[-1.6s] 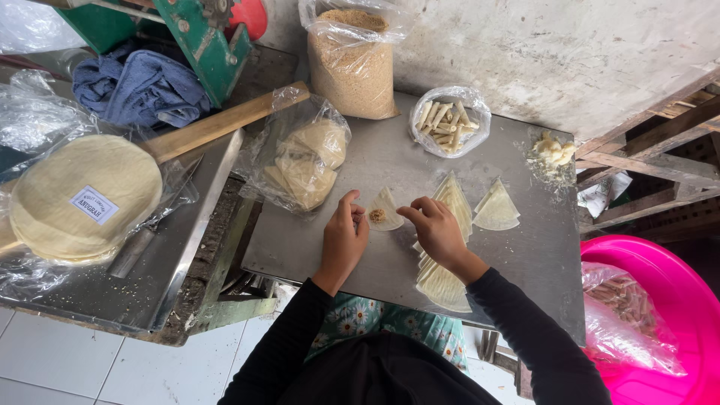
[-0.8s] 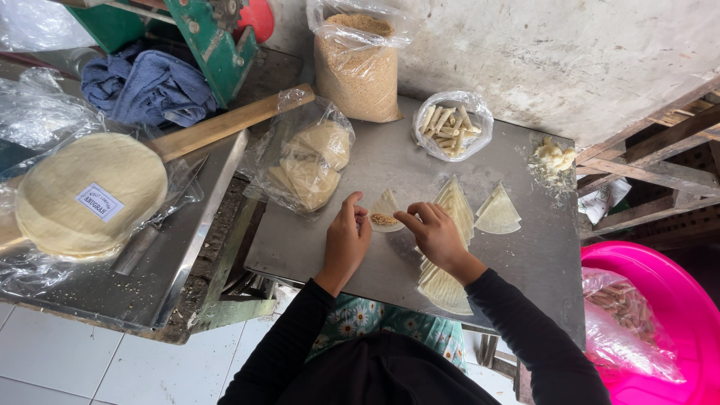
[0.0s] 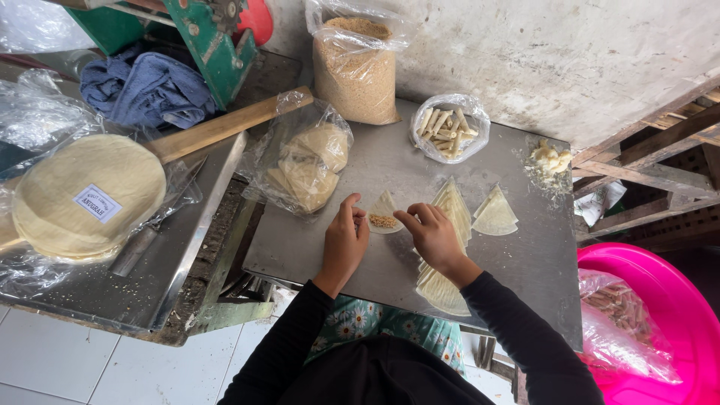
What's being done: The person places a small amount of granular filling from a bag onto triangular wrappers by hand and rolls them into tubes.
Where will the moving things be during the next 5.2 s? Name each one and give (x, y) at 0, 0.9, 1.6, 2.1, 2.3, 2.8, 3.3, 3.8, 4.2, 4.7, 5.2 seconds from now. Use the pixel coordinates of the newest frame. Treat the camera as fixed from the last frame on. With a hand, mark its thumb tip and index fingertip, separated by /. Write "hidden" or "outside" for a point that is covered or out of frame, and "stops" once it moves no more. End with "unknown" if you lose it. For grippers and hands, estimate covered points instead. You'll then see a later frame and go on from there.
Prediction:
small clear plastic spoon: (389, 218) (416, 47) hidden hidden hidden hidden hidden hidden hidden hidden hidden
left hand: (366, 219)/(357, 196) (364, 222)/(361, 195) (379, 225)/(371, 197) (379, 227)/(375, 198) (378, 227)/(374, 198) (378, 226)/(374, 198) (377, 232)/(376, 198) (375, 220)/(380, 201) (376, 220)/(379, 197) (376, 216)/(378, 193) (382, 216)/(378, 193)
right hand: (417, 228)/(397, 212) (445, 64)/(436, 53) (414, 228)/(414, 219) (402, 228)/(408, 223) (402, 228)/(406, 222) (385, 227)/(391, 220) (387, 231)/(382, 220) (383, 237)/(382, 221) (386, 216)/(384, 217) (387, 216)/(390, 213) (388, 217)/(392, 217)

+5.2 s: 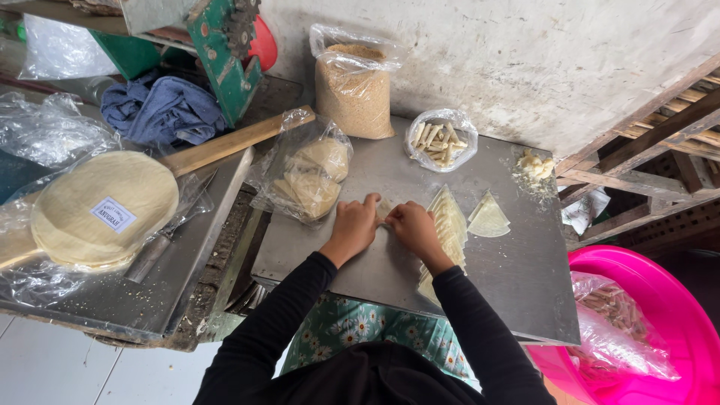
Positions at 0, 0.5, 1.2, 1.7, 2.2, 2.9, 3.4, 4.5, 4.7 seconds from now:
triangular pastry wrapper: (382, 214) (381, 219) (382, 213) (383, 207) (385, 201) (423, 160) hidden hidden hidden
left hand: (382, 220)/(378, 198) (382, 232)/(381, 207) (382, 216)/(379, 193) (380, 200)/(364, 174) (383, 179)/(376, 159) (429, 151)/(418, 141) (476, 176)/(477, 143) (455, 224)/(483, 205) (452, 222)/(479, 201)
right hand: (388, 221)/(391, 221) (392, 229)/(389, 226) (387, 217)/(388, 213) (387, 201)/(398, 192) (393, 172)/(403, 174) (560, 288)/(559, 289) (515, 290)/(521, 288) (483, 223)/(484, 220) (508, 218)/(506, 219)

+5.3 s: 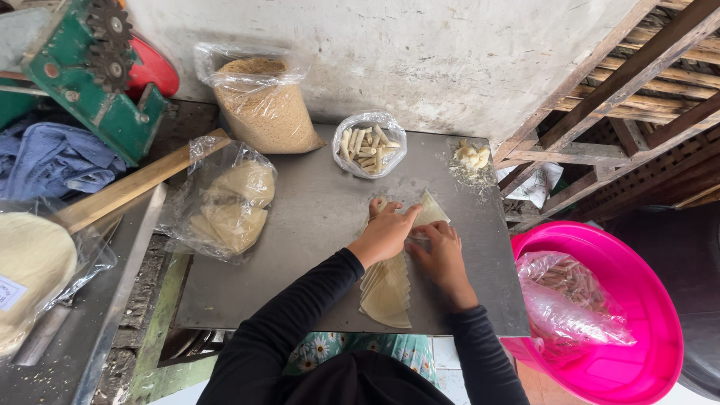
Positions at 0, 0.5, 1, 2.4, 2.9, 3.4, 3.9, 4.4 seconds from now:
triangular pastry wrapper: (431, 214) (431, 214) (456, 219) (324, 237) stops
small clear plastic spoon: hidden hidden hidden hidden (282, 70) (274, 63) (284, 71) (300, 86)
left hand: (401, 235)/(418, 206) (395, 234)/(416, 206) (395, 236)/(418, 206) (298, 258)/(283, 238) (299, 247)/(289, 227) stops
right hand: (410, 246)/(417, 232) (430, 229)/(430, 228) (471, 220)/(470, 219) (320, 168)/(314, 168) (289, 74)/(290, 70) (294, 62)/(291, 60) (299, 68)/(301, 70) (325, 89)/(325, 88)

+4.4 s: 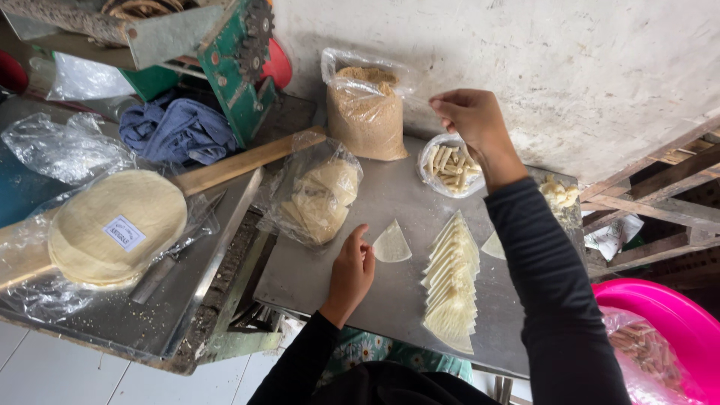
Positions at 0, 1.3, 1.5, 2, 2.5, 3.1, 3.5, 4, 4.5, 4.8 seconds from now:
small clear plastic spoon: (409, 98) (416, 254) (448, 208) (385, 88) hidden hidden hidden hidden hidden hidden
left hand: (372, 250)/(364, 226) (377, 252)/(366, 225) (379, 253)/(367, 227) (375, 252)/(366, 226) (389, 254)/(381, 226) (388, 259)/(384, 225) (390, 264)/(389, 227) (389, 259)/(389, 233) (391, 246)/(389, 222) (393, 247)/(396, 228)
right hand: (434, 104)/(433, 104) (446, 254)/(438, 251) (476, 208)/(473, 209) (404, 103)/(406, 97) (410, 256)/(416, 251) (405, 251)/(408, 245) (396, 258)/(391, 252) (395, 253)/(392, 251) (393, 246)/(397, 241) (401, 247)/(400, 245)

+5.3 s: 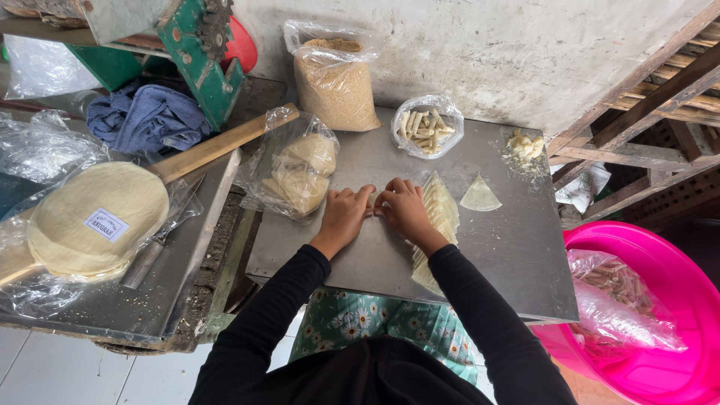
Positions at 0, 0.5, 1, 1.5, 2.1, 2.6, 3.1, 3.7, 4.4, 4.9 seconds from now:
triangular pastry wrapper: (372, 206) (373, 207) (369, 194) (376, 183) hidden hidden hidden hidden hidden hidden
triangular pastry wrapper: (480, 196) (480, 196) (480, 196) (480, 196) (484, 179) (430, 166) (365, 220) stops
small clear plastic spoon: hidden hidden hidden hidden hidden hidden hidden (336, 32) (352, 38) (376, 108)
left hand: (372, 210)/(374, 189) (371, 206)/(369, 186) (362, 182)/(349, 155) (379, 178)/(377, 161) (440, 178)/(440, 149) (323, 241)/(316, 225) (351, 236)/(337, 216) (346, 228)/(341, 208) (345, 227)/(333, 203) (346, 231)/(333, 208)
right hand: (376, 211)/(378, 206) (378, 209)/(379, 204) (370, 183)/(382, 175) (465, 166)/(469, 167) (472, 196)/(473, 194) (438, 167)/(432, 160) (383, 93)/(382, 86) (347, 32)/(346, 28) (376, 42)/(375, 40) (412, 114)/(409, 110)

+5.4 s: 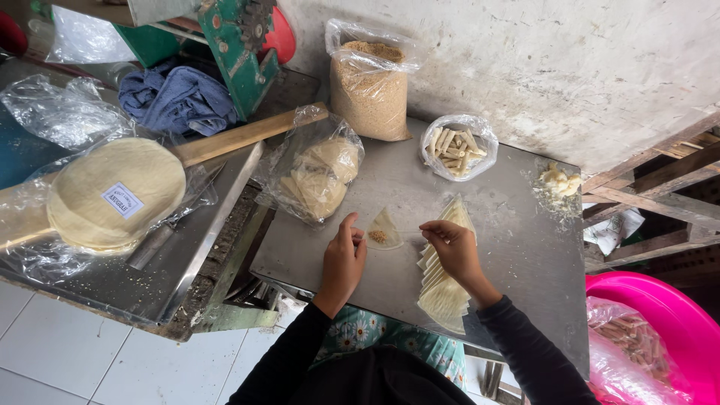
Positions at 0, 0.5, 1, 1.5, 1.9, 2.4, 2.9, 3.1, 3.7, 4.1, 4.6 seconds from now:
small clear plastic spoon: (401, 233) (402, 240) (432, 84) hidden hidden hidden hidden hidden hidden hidden hidden
left hand: (365, 240)/(355, 215) (363, 238)/(353, 214) (360, 234)/(355, 209) (369, 242)/(366, 212) (372, 242)/(372, 215) (369, 241)/(374, 215) (376, 232)/(381, 210) (376, 247)/(379, 211) (373, 227)/(383, 209) (378, 229)/(371, 207) (379, 225)/(373, 205)
right hand: (425, 232)/(422, 226) (435, 248)/(425, 240) (457, 88)/(461, 91) (394, 200)/(395, 191) (396, 240)/(400, 237) (382, 242)/(380, 234) (379, 250)/(378, 235) (386, 234)/(384, 233) (388, 228)/(388, 228) stops

